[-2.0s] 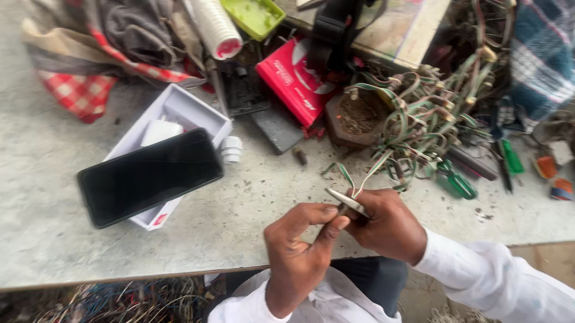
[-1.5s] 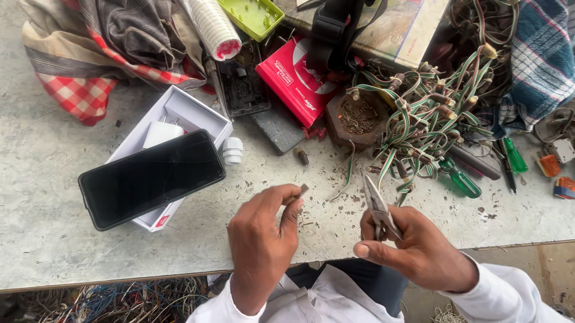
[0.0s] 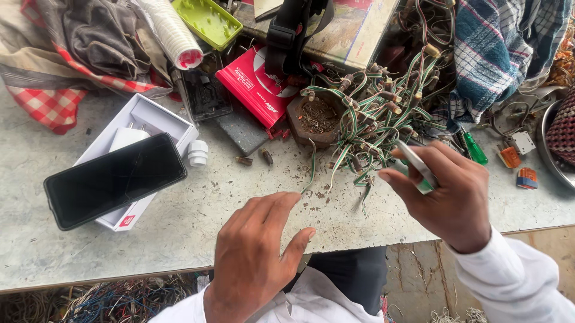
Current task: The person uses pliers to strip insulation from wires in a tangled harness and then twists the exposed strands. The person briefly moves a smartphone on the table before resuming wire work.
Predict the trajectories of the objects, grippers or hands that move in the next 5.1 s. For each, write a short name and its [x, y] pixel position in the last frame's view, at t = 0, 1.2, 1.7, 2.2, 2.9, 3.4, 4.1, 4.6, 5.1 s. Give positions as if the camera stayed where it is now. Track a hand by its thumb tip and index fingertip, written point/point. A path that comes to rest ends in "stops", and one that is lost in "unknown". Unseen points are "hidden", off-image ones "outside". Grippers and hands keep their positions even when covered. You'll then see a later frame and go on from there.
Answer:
metal needle-nose pliers: [419, 167] [404, 134] [441, 124] [470, 114] [413, 175] [330, 140] [309, 133] [329, 92] [315, 138]
tangled green-and-white wire harness: [377, 117] [379, 117] [391, 131] [395, 126] [347, 117] [347, 115] [340, 114] stops
left hand: [313, 230]/[295, 195] [361, 191]/[342, 144] [366, 189]/[385, 150] [384, 160]/[380, 125] [296, 176]/[282, 162] [281, 196]/[264, 194] [285, 182]/[265, 174] [300, 151]/[284, 136] [295, 151]/[279, 140]
right hand: [383, 175]/[397, 156] [392, 158]/[383, 162] [401, 150]/[415, 143] [423, 139]/[428, 138] [364, 191]/[371, 174] [310, 172]/[312, 155] [302, 160]/[307, 149] [310, 136]/[310, 125] [304, 158]/[295, 136]

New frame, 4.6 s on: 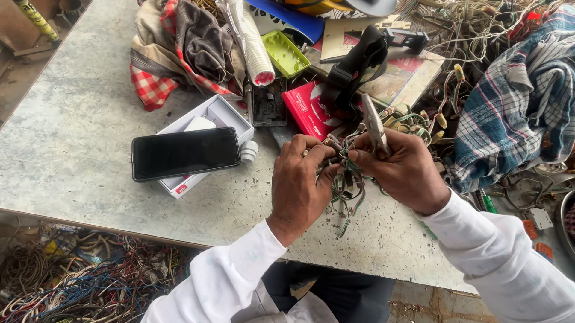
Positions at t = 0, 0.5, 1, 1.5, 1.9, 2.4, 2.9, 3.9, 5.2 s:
metal needle-nose pliers: [375, 127] [358, 157] [345, 129] [351, 125] [342, 137] [332, 140] [338, 145] [345, 139] [331, 119]
tangled green-and-white wire harness: [377, 148] [380, 147] [369, 149] [367, 148] [364, 153] [368, 155] [367, 152] [369, 156] [363, 153]
left hand: [342, 167]/[332, 153] [338, 166]/[326, 156] [324, 152]/[320, 142] [325, 157]/[332, 137] [323, 162]/[323, 151] [328, 168]/[321, 161] [329, 159]/[321, 159] [327, 165]/[322, 159] [318, 170]/[306, 143]
right hand: [353, 157]/[353, 150] [345, 171]/[343, 152] [344, 154]/[338, 139] [344, 156]/[347, 143] [341, 150]/[343, 141] [334, 154]/[340, 151] [330, 169]/[344, 150] [340, 156]/[350, 149] [330, 141]/[336, 129]

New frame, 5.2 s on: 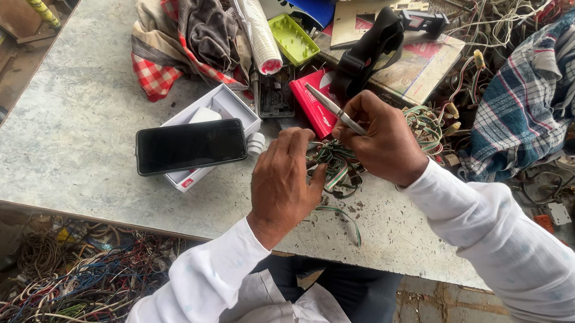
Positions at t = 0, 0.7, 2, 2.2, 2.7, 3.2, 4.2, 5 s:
metal needle-nose pliers: [338, 111] [336, 123] [333, 137] [331, 136] [324, 145] [366, 119] [369, 142] [399, 202]
tangled green-and-white wire harness: [373, 148] [359, 140] [373, 145] [373, 145] [385, 144] [380, 150] [376, 152] [394, 157]
left hand: [324, 165]/[311, 138] [313, 159]/[314, 137] [316, 148]/[313, 141] [316, 148]/[313, 144] [322, 149]/[316, 143] [325, 154]/[327, 147] [337, 176]/[336, 171] [352, 172]/[355, 165]
right hand: [337, 135]/[344, 122] [330, 139]/[343, 131] [329, 150]/[343, 141] [327, 152]/[341, 138] [332, 154]/[342, 140] [351, 145]/[362, 135] [357, 169]/[365, 148] [385, 208]/[405, 196]

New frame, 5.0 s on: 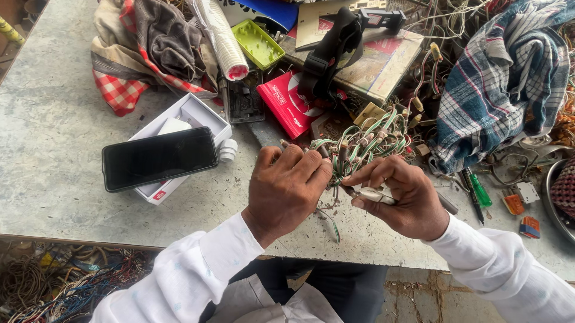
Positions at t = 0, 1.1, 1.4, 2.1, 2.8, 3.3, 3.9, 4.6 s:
metal needle-nose pliers: [373, 195] [369, 188] [365, 176] [357, 216] [355, 189] [363, 198] [364, 210] [368, 207]
tangled green-and-white wire harness: [364, 151] [365, 152] [374, 150] [371, 154] [366, 155] [369, 161] [374, 168] [370, 168]
left hand: [324, 169]/[326, 162] [325, 178]/[334, 172] [338, 197]/[331, 174] [322, 182]/[320, 176] [321, 199]/[318, 192] [325, 198]/[327, 191] [334, 211]/[331, 209] [334, 216]/[331, 214]
right hand: [360, 202]/[378, 189] [370, 206]/[366, 195] [369, 196]/[363, 186] [362, 230]/[350, 224] [390, 197]/[364, 177] [402, 206]/[368, 182] [403, 228]/[368, 200] [384, 216]/[360, 207]

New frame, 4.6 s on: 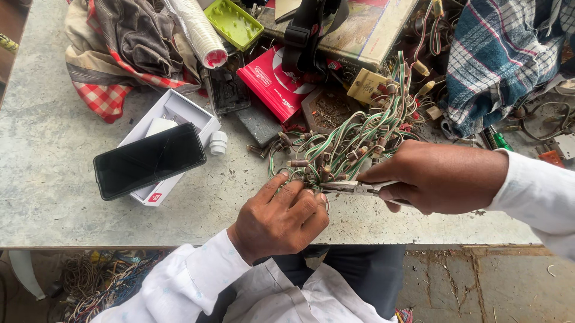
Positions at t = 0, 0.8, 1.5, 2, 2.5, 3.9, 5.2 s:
metal needle-nose pliers: [361, 188] [348, 196] [343, 198] [340, 204] [333, 202] [322, 180] [315, 127]
tangled green-and-white wire harness: [355, 145] [341, 152] [339, 150] [342, 153] [335, 154] [332, 138] [302, 115]
left hand: [319, 201]/[316, 200] [307, 211]/[304, 212] [307, 214]/[301, 215] [304, 220]/[296, 226] [297, 217]/[284, 226] [279, 169]/[271, 154] [264, 127]/[252, 111]
right hand: [378, 196]/[354, 187] [391, 206]/[348, 184] [387, 213]/[342, 185] [360, 214]/[332, 197] [384, 208]/[335, 190] [333, 195]/[314, 189] [325, 147]/[323, 135]

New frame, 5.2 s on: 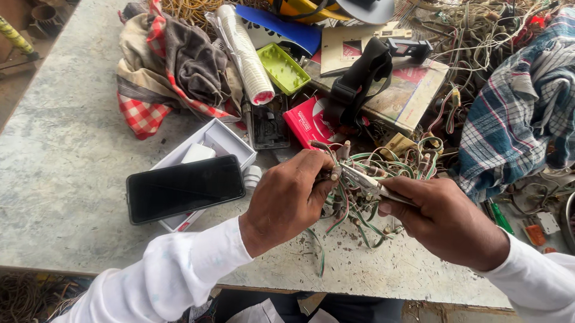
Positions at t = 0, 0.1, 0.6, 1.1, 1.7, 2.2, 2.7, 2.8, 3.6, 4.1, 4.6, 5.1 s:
metal needle-nose pliers: [372, 186] [372, 185] [371, 198] [367, 193] [392, 186] [385, 189] [406, 191] [404, 190] [381, 208] [374, 207] [374, 205] [372, 210]
tangled green-and-white wire harness: [377, 179] [373, 178] [377, 177] [381, 172] [387, 175] [387, 177] [391, 171] [390, 171] [387, 178] [385, 177] stops
left hand: [334, 183]/[327, 167] [332, 184]/[326, 169] [332, 185]/[331, 169] [330, 177]/[324, 175] [330, 189]/[334, 178] [338, 200]/[341, 186] [340, 195]/[344, 178] [340, 194]/[343, 178] [334, 190]/[333, 178] [337, 193]/[334, 179] [335, 197]/[339, 175] [332, 206]/[338, 184]
right hand: [382, 206]/[378, 194] [386, 205]/[378, 183] [376, 215]/[373, 218] [382, 213]/[380, 196] [407, 211]/[400, 184] [426, 210]/[398, 180] [414, 203]/[403, 210] [413, 202]/[401, 209] [400, 228]/[393, 211] [401, 227]/[390, 207] [385, 219]/[383, 222] [381, 225]/[378, 228]

